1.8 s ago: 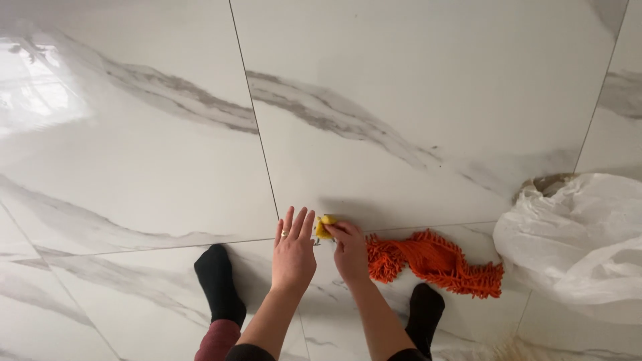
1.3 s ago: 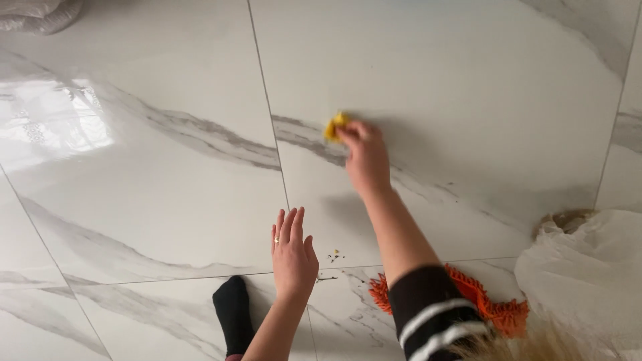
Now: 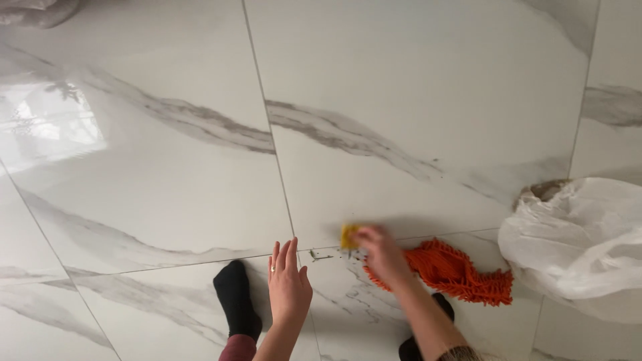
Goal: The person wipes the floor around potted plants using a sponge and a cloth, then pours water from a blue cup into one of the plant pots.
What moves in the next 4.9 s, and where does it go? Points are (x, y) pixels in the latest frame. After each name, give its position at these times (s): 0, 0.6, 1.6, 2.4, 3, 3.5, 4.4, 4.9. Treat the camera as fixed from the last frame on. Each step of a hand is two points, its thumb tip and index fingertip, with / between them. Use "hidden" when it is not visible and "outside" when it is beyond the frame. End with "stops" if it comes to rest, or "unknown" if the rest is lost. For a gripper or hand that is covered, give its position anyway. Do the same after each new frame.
yellow and green sponge: (350, 237) (365, 217) (319, 256) (314, 232) (339, 278) outside (534, 324) (353, 245)
left hand: (299, 268)/(294, 241) (309, 275)/(307, 247) (251, 276)/(250, 241) (249, 274)/(251, 238) (266, 306)/(271, 265) outside/(487, 335) outside/(448, 338) (317, 293)/(309, 268)
right hand: (370, 246)/(346, 234) (381, 232)/(367, 216) (300, 268)/(332, 260) (308, 237)/(316, 231) (335, 284)/(340, 274) (637, 323)/outside (535, 341)/(542, 329) (351, 257)/(360, 244)

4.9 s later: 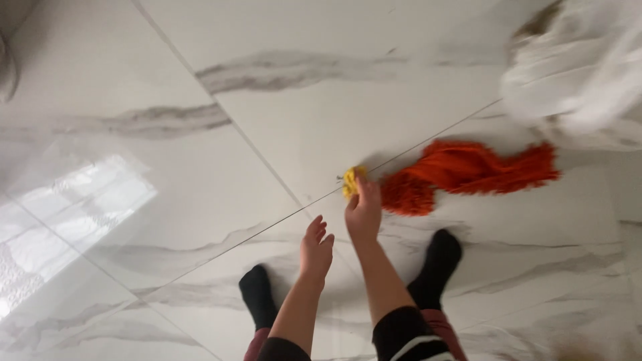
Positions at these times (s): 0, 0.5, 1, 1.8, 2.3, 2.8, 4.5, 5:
yellow and green sponge: (353, 180) (303, 202) (286, 139) (350, 131) (252, 149) (329, 231) (622, 237) hidden
orange chenille mop cloth: (463, 168) (463, 168) (463, 168) (463, 168) (463, 168) (463, 168) (442, 359) outside
left hand: (332, 239)/(319, 219) (272, 257)/(260, 239) (255, 252)/(245, 233) (283, 241)/(271, 220) (251, 260)/(237, 242) (284, 280)/(267, 258) outside unknown
right hand: (356, 194)/(359, 177) (307, 213)/(315, 195) (293, 150)/(299, 133) (371, 147)/(352, 129) (277, 167)/(260, 145) (338, 231)/(341, 233) (440, 291)/(434, 295) (291, 337)/(317, 325)

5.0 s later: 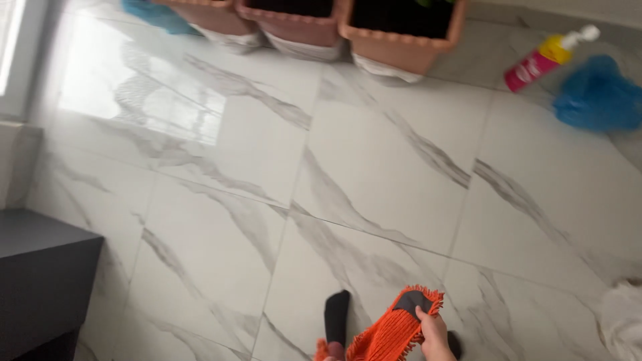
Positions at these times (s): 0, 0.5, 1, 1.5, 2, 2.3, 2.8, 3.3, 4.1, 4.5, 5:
orange chenille mop cloth: (386, 333) (322, 270) (232, 184) (213, 161) (250, 134) (300, 120) (382, 128) (471, 162) (504, 252) (454, 242) (396, 217)
right hand: (419, 307)/(427, 316) (351, 224)/(356, 222) (259, 153)/(267, 144) (208, 146)/(212, 123) (236, 118)/(238, 97) (288, 103)/(291, 79) (372, 108)/(379, 83) (479, 140)/(501, 123) (538, 261)/(567, 274) (484, 259)/(500, 279) (416, 222)/(440, 233)

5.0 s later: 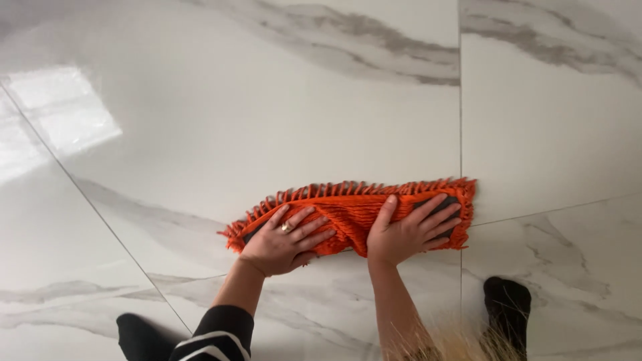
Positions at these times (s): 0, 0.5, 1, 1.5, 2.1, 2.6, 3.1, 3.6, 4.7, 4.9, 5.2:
orange chenille mop cloth: (351, 219) (342, 249) (516, 153) (637, 181) (523, 241) outside outside outside outside outside outside
left hand: (317, 255)/(332, 233) (379, 287)/(352, 273) (560, 209)/(527, 188) (581, 248)/(622, 222) (492, 280)/(505, 247) outside outside outside outside outside outside
right hand: (394, 196)/(445, 196) (315, 235)/(308, 196) (488, 129)/(491, 57) outside (580, 243)/(557, 229) outside outside outside outside outside outside

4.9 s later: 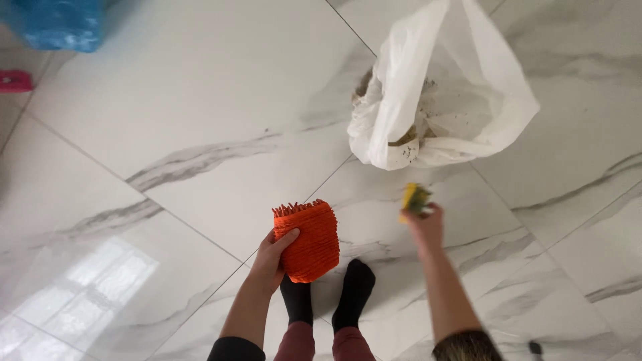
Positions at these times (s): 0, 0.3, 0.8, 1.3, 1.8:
yellow and green sponge: (415, 200) (261, 254) outside (12, 269) (88, 281)
orange chenille mop cloth: (307, 241) (253, 278) (83, 299) (73, 248) (130, 251)
left hand: (305, 228)/(295, 220) (242, 262)/(250, 251) (35, 301)/(64, 273) (33, 284)/(72, 252) (104, 293)/(139, 258)
right hand: (399, 210)/(427, 204) (257, 285)/(287, 230) outside outside outside

